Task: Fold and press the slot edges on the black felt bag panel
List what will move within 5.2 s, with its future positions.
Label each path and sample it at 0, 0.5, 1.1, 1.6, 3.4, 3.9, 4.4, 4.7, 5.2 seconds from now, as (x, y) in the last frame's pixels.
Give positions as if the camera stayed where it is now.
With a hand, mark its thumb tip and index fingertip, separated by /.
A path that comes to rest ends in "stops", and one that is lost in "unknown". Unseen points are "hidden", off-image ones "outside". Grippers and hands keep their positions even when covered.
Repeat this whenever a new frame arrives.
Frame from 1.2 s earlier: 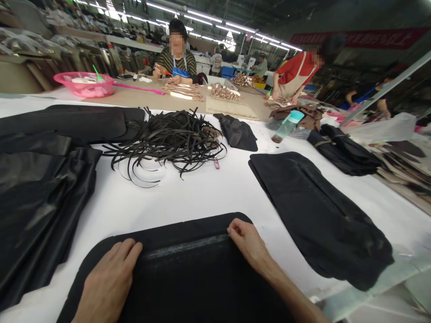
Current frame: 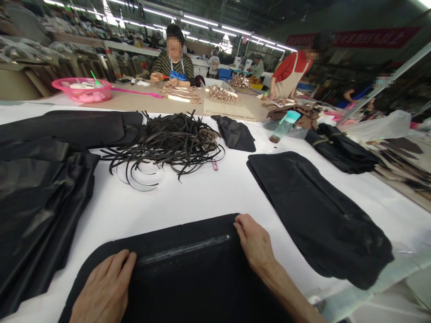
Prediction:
black felt bag panel with slot: (189, 281) (184, 285) (178, 285) (181, 289) (176, 302) (184, 292) (182, 295) (181, 297) (181, 293)
left hand: (118, 280)/(133, 255) (169, 271)/(188, 244) (173, 273)/(177, 244) (106, 291)/(133, 258) (200, 263)/(209, 248) (201, 256)/(207, 260) (203, 263)/(207, 270) (203, 262)/(206, 270) (202, 272)/(208, 274)
right hand: (238, 225)/(235, 227) (219, 251)/(204, 236) (232, 247)/(214, 237) (233, 246)/(216, 234) (200, 225)/(201, 235) (226, 233)/(216, 228) (230, 257)/(208, 237) (234, 247)/(215, 234) (223, 228)/(225, 232)

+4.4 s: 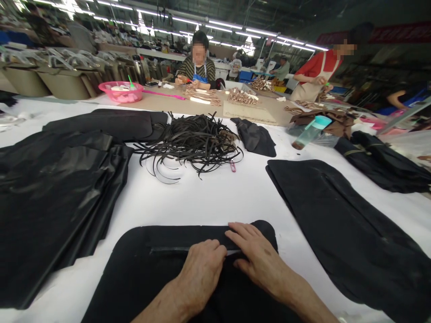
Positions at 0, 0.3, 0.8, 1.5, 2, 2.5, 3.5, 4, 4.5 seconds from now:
left hand: (220, 257)/(224, 265) (221, 256)/(223, 264) (218, 266)/(225, 269) (218, 253)/(217, 258) (166, 253)/(171, 258) (156, 253)/(164, 256) (178, 253)/(188, 256) (181, 252)/(186, 259) (179, 266)/(188, 261)
right hand: (247, 257)/(226, 234) (253, 248)/(234, 231) (241, 228)/(243, 233) (236, 248)/(227, 245) (233, 248)/(231, 256) (224, 254)/(220, 262) (202, 250)/(196, 254) (202, 250)/(198, 256) (204, 260)/(198, 255)

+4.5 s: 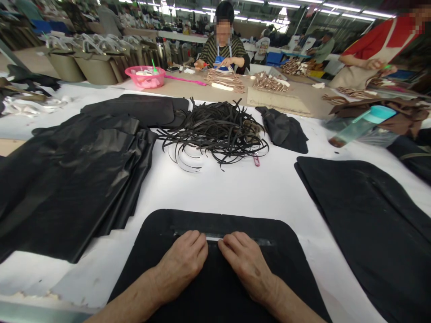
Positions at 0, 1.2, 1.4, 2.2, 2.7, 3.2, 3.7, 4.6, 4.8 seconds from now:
left hand: (200, 253)/(208, 249) (194, 261)/(207, 246) (188, 263)/(204, 247) (186, 252)/(201, 240) (193, 257)/(202, 240) (177, 254)/(187, 240) (168, 252)/(179, 243) (158, 259)/(180, 238) (157, 261)/(180, 239)
right hand: (225, 252)/(217, 246) (264, 266)/(252, 253) (280, 271)/(265, 256) (285, 263)/(266, 246) (220, 251)/(208, 247) (210, 247)/(198, 242) (206, 250)/(194, 238) (194, 250)/(180, 238) (203, 250)/(189, 241)

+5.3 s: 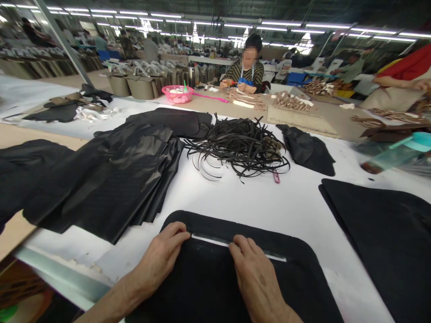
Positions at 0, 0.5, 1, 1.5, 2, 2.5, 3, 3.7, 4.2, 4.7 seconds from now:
black felt bag panel with slot: (232, 278) (233, 276) (234, 275) (233, 276) (232, 275) (231, 275) (232, 275) (232, 276) (234, 275) (236, 269)
left hand: (180, 239)/(195, 240) (191, 236)/(201, 237) (196, 231)/(200, 237) (196, 229)/(200, 235) (197, 227)/(200, 233) (195, 227)/(200, 227) (207, 240)/(226, 235) (204, 243)/(221, 235) (216, 248)/(230, 240) (215, 252)/(228, 240)
right hand: (240, 255)/(228, 251) (210, 240)/(205, 240) (208, 238)/(208, 238) (237, 240)/(234, 245) (239, 238)/(235, 243) (239, 234)/(236, 240) (241, 233)/(238, 238) (239, 236)/(237, 240) (264, 247)/(261, 246) (285, 251)/(281, 255)

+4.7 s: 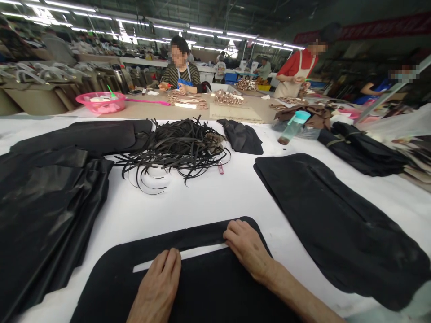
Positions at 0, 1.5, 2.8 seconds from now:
left hand: (164, 276)/(179, 254) (182, 269)/(195, 248) (198, 260)/(214, 239)
right hand: (229, 238)/(227, 243) (232, 235)/(230, 240) (235, 235)/(242, 234)

